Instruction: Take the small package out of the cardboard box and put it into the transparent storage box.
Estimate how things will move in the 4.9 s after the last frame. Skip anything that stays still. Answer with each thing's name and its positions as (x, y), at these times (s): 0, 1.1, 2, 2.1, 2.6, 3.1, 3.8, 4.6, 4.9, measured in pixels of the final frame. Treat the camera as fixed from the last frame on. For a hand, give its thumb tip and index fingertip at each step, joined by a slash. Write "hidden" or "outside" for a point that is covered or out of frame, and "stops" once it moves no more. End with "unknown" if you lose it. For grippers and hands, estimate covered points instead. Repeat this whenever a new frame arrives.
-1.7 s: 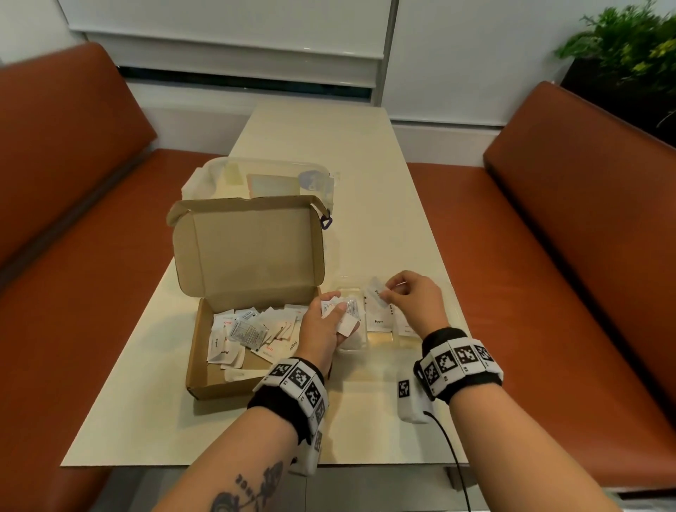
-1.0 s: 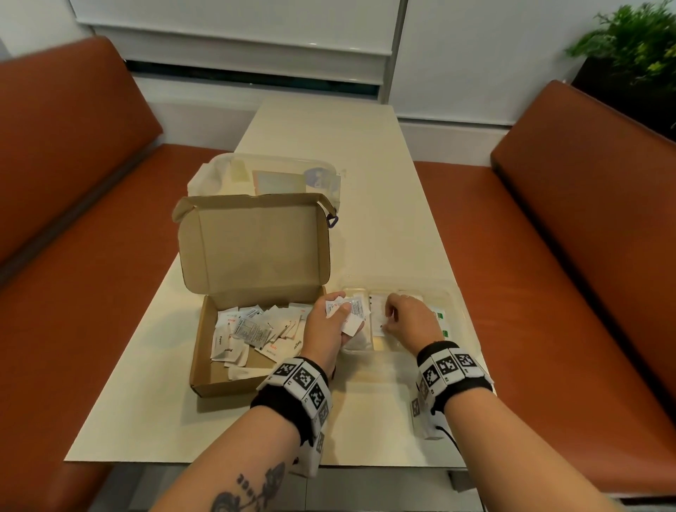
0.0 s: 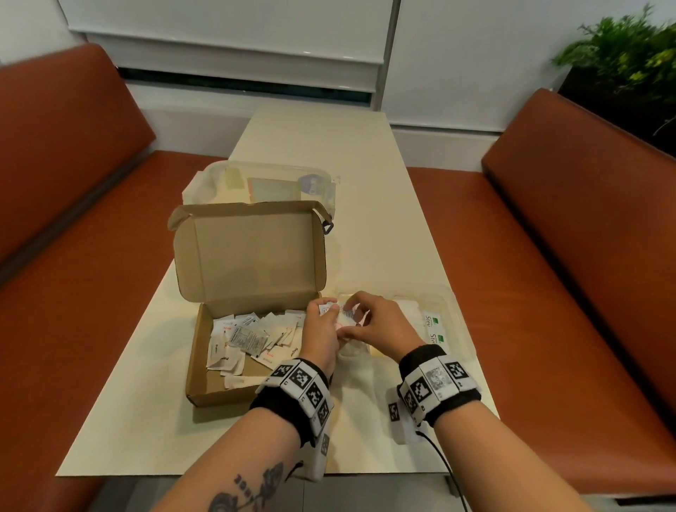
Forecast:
bunch of small white packets: (336, 314) (346, 316) (346, 317) (346, 318) (342, 317) (346, 318) (362, 318) (367, 322) (366, 322)
white packet with red print: (349, 319) (411, 323) (406, 324) (406, 323) hidden hidden hidden hidden hidden
green-marked sweetener packet: hidden (350, 316) (349, 318) (349, 318) (356, 319) (368, 303) (379, 296) (435, 326) (433, 328)
left hand: (335, 305)/(336, 299) (338, 308)/(341, 303) (337, 308)/(343, 304) (337, 309)/(343, 304) (345, 305)/(346, 303) (345, 312)/(349, 301) (371, 300)/(372, 299) (368, 309)/(371, 304) (362, 314)/(372, 309)
right hand: (337, 332)/(345, 312) (420, 322)/(418, 321) (417, 335)/(417, 331) (417, 334)/(416, 331) (357, 334)/(349, 310) (380, 302)/(374, 302) (388, 295)/(394, 297) (436, 337)/(439, 320) (440, 338)/(434, 326)

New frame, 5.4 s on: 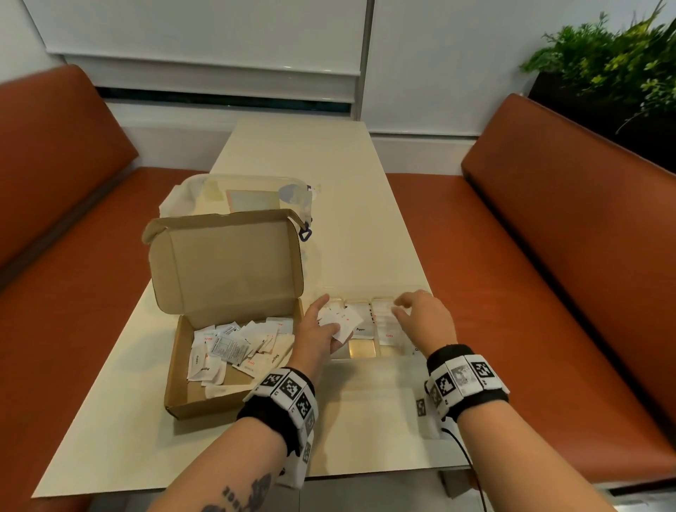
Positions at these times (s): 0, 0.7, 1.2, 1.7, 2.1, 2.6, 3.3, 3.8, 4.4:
white packet with red print: hidden (363, 318) (355, 317) (373, 312) (385, 326) (386, 325) hidden hidden hidden
white pepper packet: hidden hidden hidden hidden hidden hidden (336, 311) (341, 294) (358, 318)
left hand: (337, 330)/(333, 296) (328, 328)/(345, 305) (343, 310)/(341, 304) (339, 308)/(346, 306) (333, 309)/(344, 305) (335, 308)/(345, 306) (323, 297)/(340, 301) (343, 306)/(339, 300) (305, 311)/(310, 307)
right hand: (394, 304)/(394, 300) (370, 300)/(360, 302) (350, 307)/(358, 307) (378, 308)/(380, 309) (392, 329)/(387, 331) (391, 335)/(397, 327) (348, 314)/(332, 302) (346, 297)/(358, 289) (366, 317)/(370, 317)

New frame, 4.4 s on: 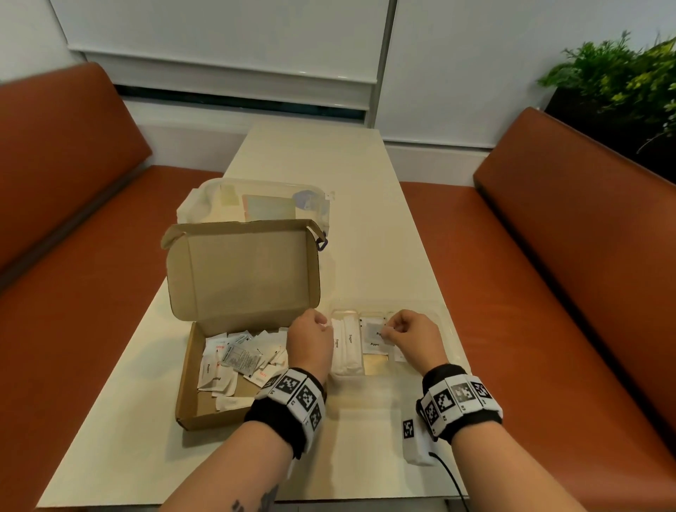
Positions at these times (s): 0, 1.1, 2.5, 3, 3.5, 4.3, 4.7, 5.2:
handful of small white packets: hidden hidden (263, 348) (265, 321) (268, 336) (321, 331) (366, 336) (390, 343)
white packet with red print: hidden hidden hidden hidden hidden (334, 335) (395, 326) (405, 329)
green-marked sweetener packet: hidden hidden hidden (255, 316) (239, 322) (299, 318) (346, 323) (375, 329)
left hand: (320, 324)/(325, 320) (319, 326)/(324, 324) (221, 340)/(228, 339) (227, 324)/(227, 324) (257, 319)/(267, 321) (326, 323)/(328, 318) (372, 333)/(369, 323) (399, 335)/(399, 331)
right hand: (382, 333)/(387, 333) (378, 342)/(384, 341) (256, 358)/(277, 338) (277, 324)/(280, 321) (284, 332)/(288, 326) (346, 329)/(341, 318) (410, 318)/(408, 314) (413, 319)/(415, 317)

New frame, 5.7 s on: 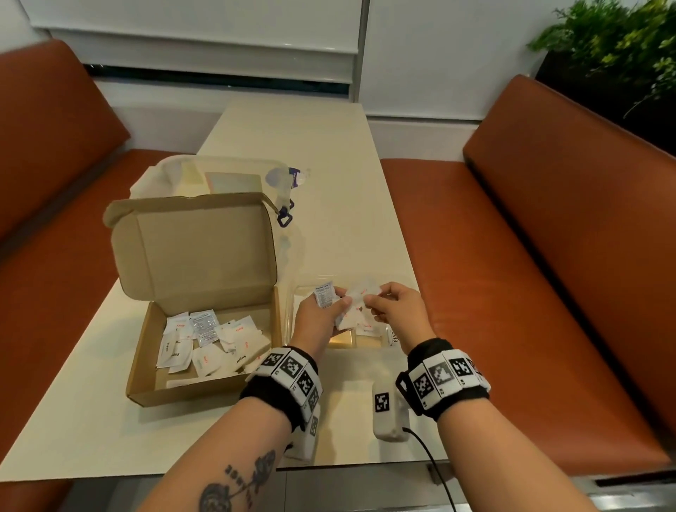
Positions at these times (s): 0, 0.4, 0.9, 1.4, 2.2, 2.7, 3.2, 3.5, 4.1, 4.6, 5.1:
handful of small white packets: (340, 309) (338, 307) (343, 309) (327, 308) (325, 310) (324, 309) (325, 306) (328, 312) (332, 311) (338, 312) (326, 306)
white packet with red print: hidden hidden hidden hidden hidden hidden (338, 307) (345, 301) (345, 291) (346, 287) (368, 319)
green-marked sweetener packet: (325, 295) (328, 290) (335, 292) (311, 294) (311, 295) (307, 293) (310, 291) (313, 295) (314, 293) (322, 294) (304, 293)
left hand: (349, 299)/(349, 295) (350, 295)/(350, 291) (356, 297)/(353, 298) (330, 296)/(332, 293) (329, 296)/(331, 292) (325, 289)/(327, 287) (323, 289)/(332, 289) (334, 296)/(335, 295) (332, 294)/(334, 292) (344, 296)/(342, 294) (324, 289)/(327, 294)
right hand: (365, 298)/(372, 299) (364, 301)/(372, 304) (362, 295)/(361, 293) (373, 310)/(377, 311) (369, 325)/(373, 318) (332, 304)/(343, 313) (335, 304)/(340, 299) (349, 296)/(344, 288) (353, 284)/(360, 274) (354, 280)/(355, 283) (372, 316)/(380, 316)

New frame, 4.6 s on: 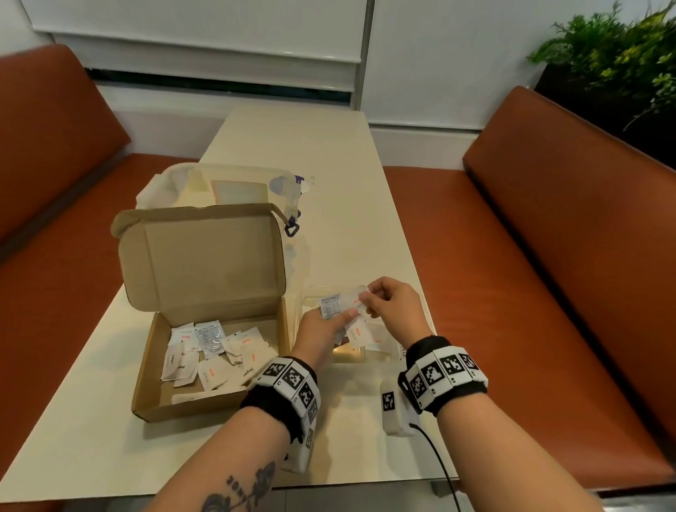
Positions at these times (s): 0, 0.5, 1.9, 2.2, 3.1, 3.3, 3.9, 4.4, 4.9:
handful of small white packets: (346, 324) (334, 318) (336, 319) (332, 317) (347, 316) (353, 304) (337, 316) stops
white packet with red print: (355, 299) (376, 331) (372, 327) hidden hidden hidden hidden hidden hidden
white packet with red print: (359, 334) (344, 323) (346, 325) (346, 322) (366, 317) (370, 314) (375, 334) (369, 332) (375, 340)
green-marked sweetener packet: (331, 306) (312, 304) (315, 304) (312, 304) (340, 302) (351, 293) (326, 305) stops
left hand: (353, 308)/(351, 305) (333, 301)/(335, 306) (334, 304)/(340, 302) (332, 304)/(338, 296) (359, 305)/(356, 304) (366, 298)/(362, 299) (342, 302)/(349, 312) (339, 302)/(347, 308) (340, 298)/(349, 303)
right hand: (363, 292)/(364, 296) (381, 328)/(389, 329) (369, 322)/(376, 326) (350, 322)/(356, 324) (372, 317)/(378, 315) (362, 319)/(384, 325) (378, 333)/(381, 334) (377, 341)/(378, 335) (363, 307)/(368, 315)

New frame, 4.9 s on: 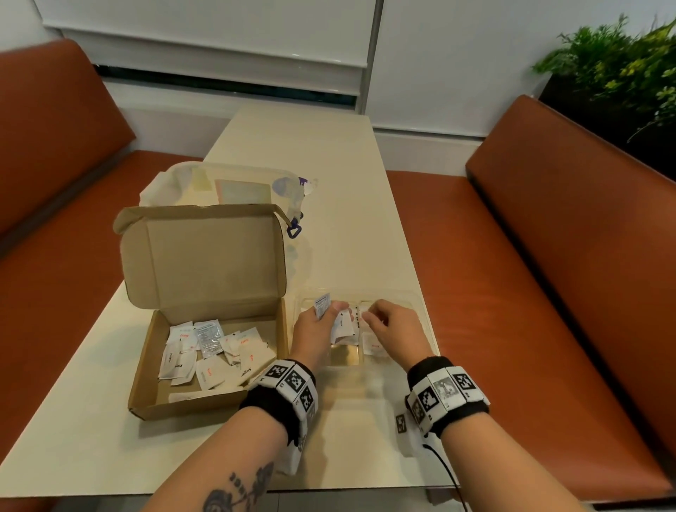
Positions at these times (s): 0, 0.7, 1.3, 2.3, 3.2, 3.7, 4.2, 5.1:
handful of small white packets: (336, 320) (334, 315) (327, 308) (310, 310) (340, 315) (342, 308) (342, 312) (342, 318)
white pepper packet: (343, 324) (354, 317) (351, 302) (344, 327) (347, 333) hidden hidden hidden
green-marked sweetener packet: (322, 305) (329, 315) (324, 306) (304, 301) (348, 311) (369, 316) (408, 316) hidden
left hand: (340, 301)/(349, 306) (350, 312)/(349, 310) (343, 304)/(342, 310) (314, 291)/(329, 298) (344, 286)/(354, 303) (362, 302)/(359, 298) (354, 301)/(361, 315) (337, 293)/(349, 289)
right hand: (363, 311)/(367, 319) (358, 311)/(357, 307) (354, 305)/(359, 306) (345, 331)/(356, 319) (363, 311)/(360, 306) (379, 321)/(382, 313) (426, 315)/(421, 317) (385, 300)/(386, 305)

